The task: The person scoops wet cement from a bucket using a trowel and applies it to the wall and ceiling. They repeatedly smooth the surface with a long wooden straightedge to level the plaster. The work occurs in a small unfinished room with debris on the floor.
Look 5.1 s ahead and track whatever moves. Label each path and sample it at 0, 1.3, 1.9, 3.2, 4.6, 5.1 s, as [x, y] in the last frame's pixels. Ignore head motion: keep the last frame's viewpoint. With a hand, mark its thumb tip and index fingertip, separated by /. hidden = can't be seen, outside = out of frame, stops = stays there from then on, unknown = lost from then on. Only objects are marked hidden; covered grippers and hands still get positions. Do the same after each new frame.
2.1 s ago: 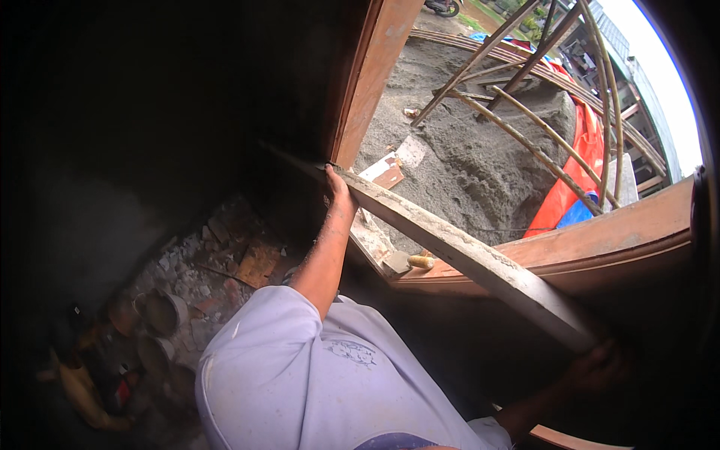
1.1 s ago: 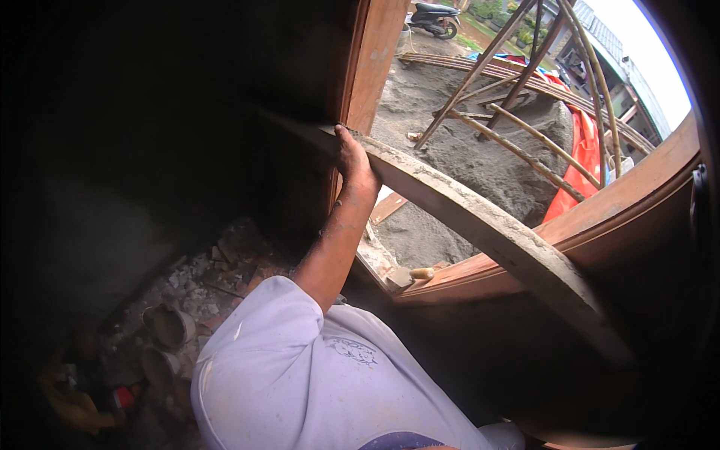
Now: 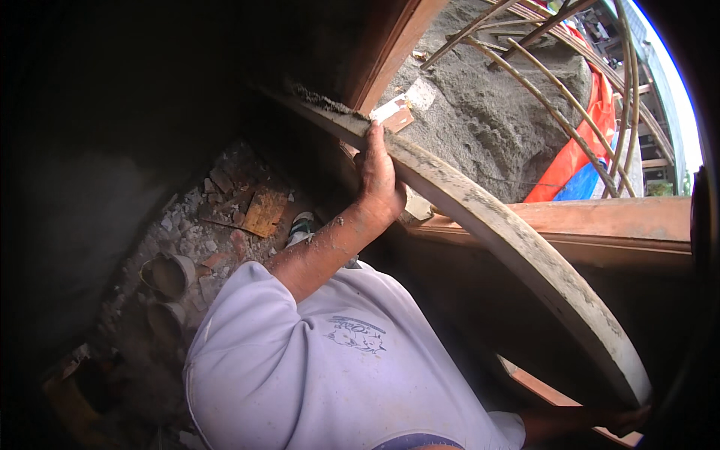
long wooden straightedge: [478, 214] [453, 214] [456, 209] [468, 182] [442, 218] [429, 204]
left hand: [371, 124]/[389, 123] [359, 155]/[375, 160] [360, 151]/[375, 157] [355, 84]/[367, 90] [372, 142]/[378, 145] [337, 128]/[348, 134]
right hand: [567, 313]/[573, 310] [600, 288]/[609, 289] [588, 270]/[604, 271] [601, 328]/[606, 332] [578, 361]/[584, 358] [553, 303]/[565, 305]

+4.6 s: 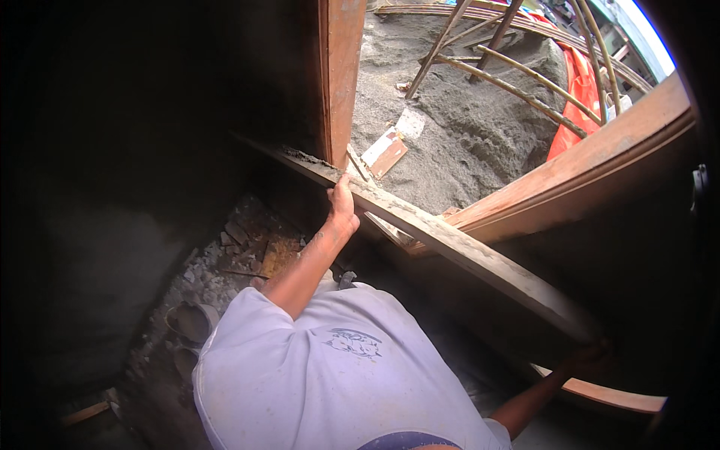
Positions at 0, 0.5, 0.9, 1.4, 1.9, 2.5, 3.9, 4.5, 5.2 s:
long wooden straightedge: [416, 225] [411, 222] [398, 215] [400, 220] [409, 214] [418, 202] [432, 243] [281, 170] [122, 219]
left hand: [346, 171]/[354, 173] [322, 168]/[335, 172] [316, 168]/[327, 172] [317, 168]/[329, 174] [321, 155]/[333, 161] [333, 132]/[339, 141] [350, 214]/[375, 221] [302, 205]/[275, 173] [69, 206]/[71, 199]
right hand: [605, 341]/[612, 336] [543, 279]/[556, 276] [494, 246]/[504, 240] [506, 263]/[514, 256] [544, 295]/[557, 293] [567, 323]/[578, 319] unknown

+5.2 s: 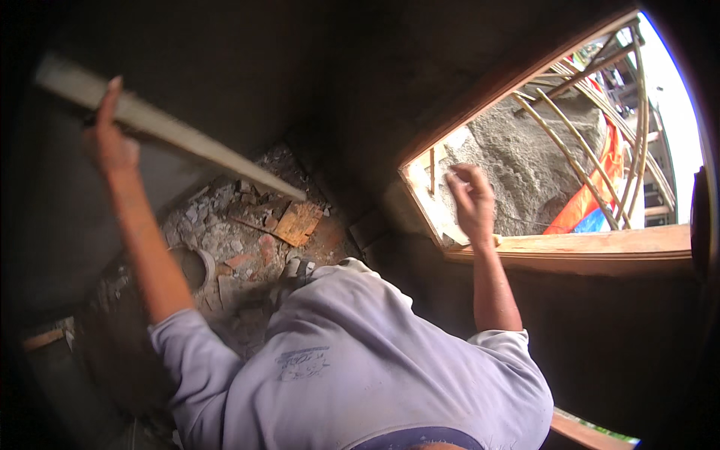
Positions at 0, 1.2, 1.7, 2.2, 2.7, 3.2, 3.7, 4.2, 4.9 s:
long wooden straightedge: [174, 133] [78, 237] [83, 264] [102, 260] [110, 259] stops
trowel with wooden handle: [464, 241] [464, 241] [464, 241] [464, 241] [464, 241] [462, 237] [478, 233] [400, 265] [328, 229]
cement bucket with yellow handle: [193, 270] [193, 270] [193, 270] [193, 270] [193, 270] [193, 270] [193, 270] [193, 265] [207, 260]
left hand: [113, 90]/[115, 83] [23, 214]/[21, 225] [31, 247]/[21, 249] [49, 243]/[44, 245] [95, 228]/[88, 228] [191, 298]/[193, 309] [184, 276]/[189, 286] [168, 257]/[161, 262] [205, 255]/[208, 268]
right hand: [449, 179]/[453, 170] [370, 233]/[371, 235] [364, 231]/[367, 233] [359, 234]/[363, 235] [362, 250]/[366, 249] [474, 248]/[480, 244] [496, 249]/[501, 241] [412, 289]/[417, 285] [340, 264]/[342, 260]

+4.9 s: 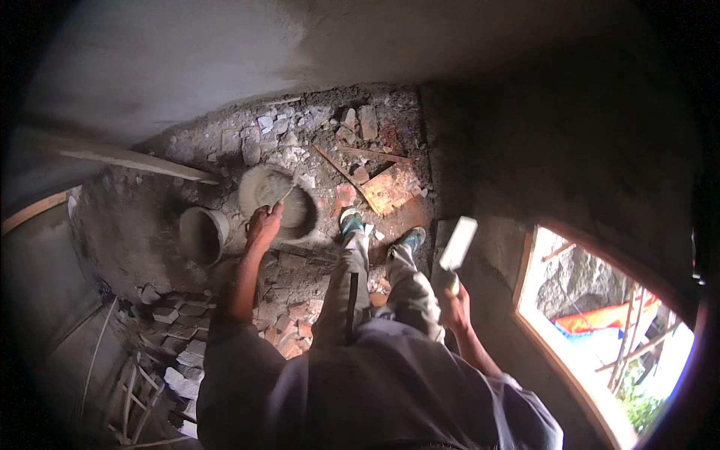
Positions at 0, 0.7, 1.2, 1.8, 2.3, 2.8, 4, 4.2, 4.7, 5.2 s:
trowel with wooden handle: [454, 254] [555, 240] [554, 217] [512, 237] [397, 250] [484, 272] [478, 292] [491, 357] [646, 253] [416, 262]
cement bucket with yellow handle: [278, 205] [498, 226] [426, 215] [407, 227] [388, 236] [376, 214] [390, 201] [382, 198] [387, 199] [407, 222]
left hand: [281, 204]/[276, 216] [479, 195]/[479, 223] [351, 207]/[339, 207] [347, 224]/[346, 212] [333, 252]/[334, 236] [346, 250]/[342, 244] [357, 227]/[354, 219] [349, 225]/[343, 219] [354, 227]/[352, 224] [372, 245]/[369, 226]
right hand: [444, 291]/[444, 285] [490, 264]/[488, 243] [480, 254]/[471, 241] [428, 264]/[426, 250] [350, 290]/[343, 264] [484, 285]/[491, 267] [479, 305]/[481, 289] [496, 344]/[490, 326] [616, 288]/[626, 268] [414, 260]/[413, 250]

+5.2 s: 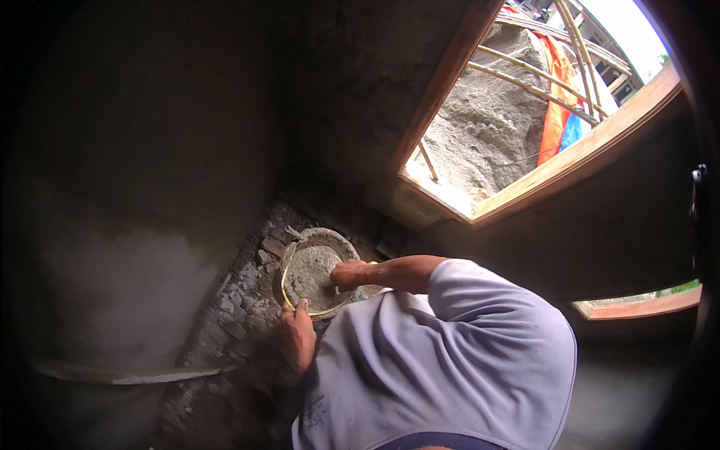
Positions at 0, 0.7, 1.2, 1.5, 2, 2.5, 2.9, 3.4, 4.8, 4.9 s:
trowel with wooden handle: [335, 283] [362, 262] [419, 67] [439, 106] [315, 174] [327, 273] [331, 261] [447, 146] [339, 162] [318, 194]
cement bucket with yellow handle: [318, 272] [297, 273] [292, 275] [300, 269] [296, 265] [313, 273] [313, 273] [305, 269] stops
left hand: [303, 300]/[295, 294] [286, 296]/[283, 298] [281, 298]/[280, 301] [286, 296]/[284, 296] [288, 289]/[284, 288] [298, 297]/[300, 303] [292, 296]/[290, 297] stops
right hand: [346, 285]/[343, 281] [406, 249]/[401, 245] [464, 93]/[461, 91] [471, 120]/[472, 119] [374, 191]/[372, 183] [339, 269]/[338, 264] [364, 262]/[358, 253] [453, 152]/[451, 155] [399, 163]/[394, 149] [381, 186]/[373, 176]

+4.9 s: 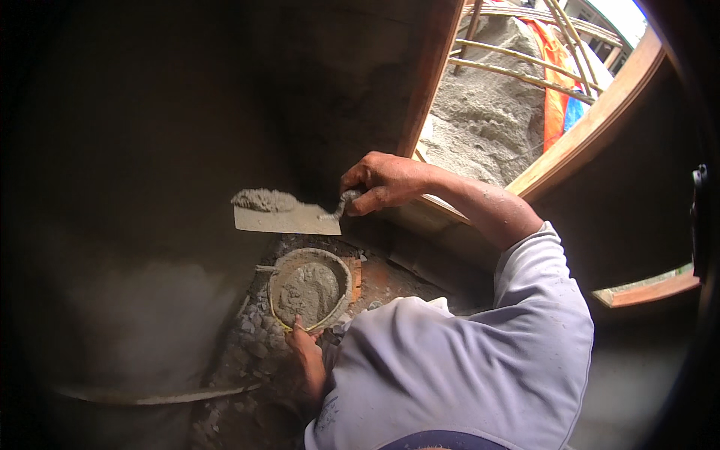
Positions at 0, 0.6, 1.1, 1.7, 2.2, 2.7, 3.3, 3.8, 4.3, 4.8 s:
trowel with wooden handle: [300, 218] [332, 227] [338, 294] [322, 272] [392, 124] [333, 248] [341, 287] [311, 261] [454, 30] [344, 262]
cement bucket with yellow handle: [309, 290] [315, 287] [321, 287] [314, 286] [316, 282] [320, 285] [327, 287] [320, 288] [320, 282] [331, 282]
left hand: [295, 315]/[300, 317] [302, 311]/[303, 317] [312, 313]/[311, 314] [293, 313]/[303, 317] [295, 311]/[303, 315] [299, 305]/[305, 311] [302, 311]/[312, 316] [294, 306]/[300, 308] [297, 303]/[305, 306] [310, 301]/[316, 312]
right hand: [359, 204]/[353, 196] [368, 221]/[365, 215] [349, 298]/[347, 291] [353, 273]/[346, 264] [398, 127]/[391, 127] [368, 235]/[367, 231] [366, 293]/[362, 288] [363, 250]/[351, 239] [456, 53]/[445, 42] [365, 262]/[366, 262]

